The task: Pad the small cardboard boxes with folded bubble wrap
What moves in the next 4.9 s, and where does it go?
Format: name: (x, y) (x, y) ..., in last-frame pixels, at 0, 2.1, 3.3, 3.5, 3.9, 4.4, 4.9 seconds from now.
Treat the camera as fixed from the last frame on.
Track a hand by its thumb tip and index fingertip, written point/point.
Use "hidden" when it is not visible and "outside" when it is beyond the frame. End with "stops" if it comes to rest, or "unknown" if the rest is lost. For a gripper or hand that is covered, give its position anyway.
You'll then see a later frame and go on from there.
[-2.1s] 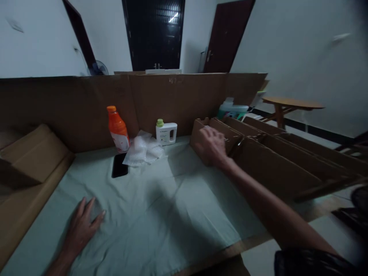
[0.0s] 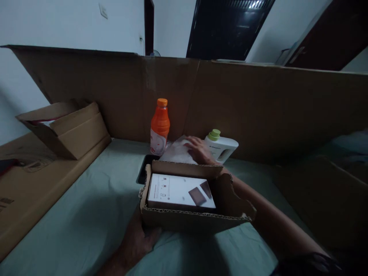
small cardboard box with a white carton: (190, 199) (198, 201) stops
bubble wrap strip: (179, 150) outside outside outside outside outside outside
left hand: (158, 224)/(150, 200) outside/(169, 261) outside outside outside outside outside

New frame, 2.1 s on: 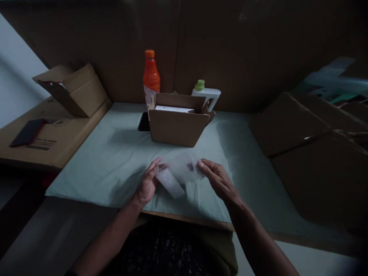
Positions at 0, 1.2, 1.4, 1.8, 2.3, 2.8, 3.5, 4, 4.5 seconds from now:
bubble wrap strip: (179, 170) (171, 192) (170, 191) (172, 180) (172, 178) (174, 175) (172, 177) (169, 177) (169, 183)
left hand: (158, 166)/(163, 158) (158, 222)/(168, 219) (159, 221)/(168, 215) (161, 195)/(165, 185) (163, 202)/(163, 183) (164, 186)/(165, 176) (164, 186)/(167, 174) (163, 177)/(163, 168) (168, 190)/(171, 181)

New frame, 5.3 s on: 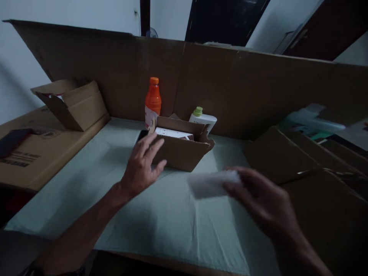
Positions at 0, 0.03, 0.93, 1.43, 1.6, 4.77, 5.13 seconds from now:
small cardboard box with a white carton: (179, 146) (179, 146) (177, 144) (178, 147) (195, 155) (38, 129) (38, 129)
small cardboard box with white and purple packs: (276, 156) (276, 156) (276, 156) (276, 156) (276, 156) (291, 162) (277, 160)
bubble wrap strip: (213, 184) (219, 172) (197, 139) (197, 138) (214, 147) hidden hidden
left hand: (162, 159)/(163, 141) (162, 153)/(164, 137) (161, 143)/(166, 138) (161, 158)/(156, 142) (170, 169)/(166, 150) (170, 193)/(173, 183) (184, 202)/(188, 189)
right hand: (224, 183)/(222, 172) (228, 171)/(227, 160) (201, 135)/(200, 134) (197, 156)/(198, 153) (209, 165)/(212, 163) (298, 159)/(299, 155) (280, 162)/(275, 164)

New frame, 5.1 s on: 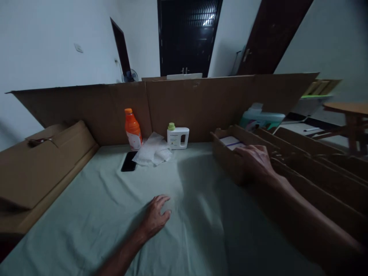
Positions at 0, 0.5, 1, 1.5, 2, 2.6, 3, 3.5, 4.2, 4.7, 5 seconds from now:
small cardboard box with white and purple packs: (237, 153) (192, 173) (195, 171) (183, 164) (185, 165) (172, 167) stops
bubble wrap strip: (148, 150) (148, 150) (148, 150) (148, 150) (146, 148) (135, 242) (154, 229) (165, 220) (166, 221) (168, 232) (177, 144)
left hand: (168, 211)/(171, 197) (168, 200)/(156, 177) (168, 196)/(164, 175) (143, 178)/(149, 168) (134, 157)/(134, 158) (105, 258)/(106, 246) (126, 216)/(123, 217) (156, 230)/(156, 203) (136, 213)/(136, 212) (136, 228)/(148, 227) (134, 161)/(137, 147)
right hand: (235, 154)/(234, 157) (236, 190)/(238, 181) unknown

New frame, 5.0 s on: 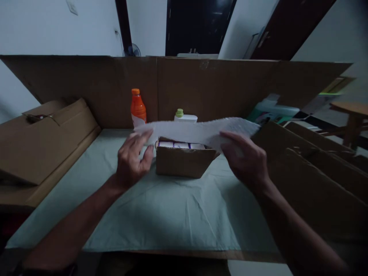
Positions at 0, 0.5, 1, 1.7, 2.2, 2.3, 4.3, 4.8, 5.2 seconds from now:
small cardboard box with white and purple packs: (185, 157) (185, 157) (185, 157) (185, 156) (107, 173) (91, 169) (92, 128) stops
small cardboard box with a red bag: (313, 195) (313, 195) (313, 195) (313, 195) hidden hidden (308, 190) (265, 176) (184, 176)
bubble wrap strip: (193, 131) (185, 146) (185, 148) (183, 150) (102, 165) (83, 162) hidden hidden hidden
left hand: (150, 145)/(153, 130) (163, 150)/(163, 151) (170, 141)/(172, 139) (167, 171)/(158, 155) unknown

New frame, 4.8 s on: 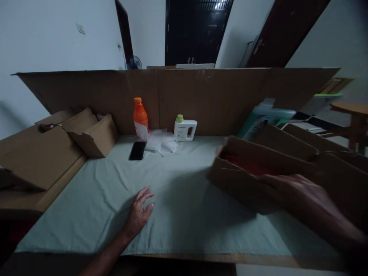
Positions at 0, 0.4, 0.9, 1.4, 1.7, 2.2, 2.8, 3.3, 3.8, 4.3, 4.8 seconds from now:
small cardboard box with a red bag: (256, 175) (185, 178) (185, 152) (189, 152) (189, 152) (184, 155) stops
bubble wrap strip: (156, 141) (156, 141) (156, 141) (157, 138) (148, 150) (144, 192) (126, 216) (168, 209) (178, 205) (174, 207) (193, 243)
left hand: (152, 202)/(154, 195) (158, 205)/(153, 187) (163, 176)/(165, 161) (153, 147)/(156, 146) (138, 164)/(143, 162) (134, 200)/(138, 190) (116, 219)/(120, 221) (125, 193)/(141, 188) (161, 225)/(167, 207) (139, 209)/(138, 201) (168, 190)/(175, 186)
right hand: (255, 181)/(252, 181) (236, 191)/(232, 180) (200, 175)/(202, 172) (201, 176)/(203, 176) (201, 176)/(203, 176) (202, 189)/(199, 187) (155, 190)/(156, 192) (212, 202)/(214, 206) (172, 216)/(165, 203) (213, 202)/(213, 198) outside

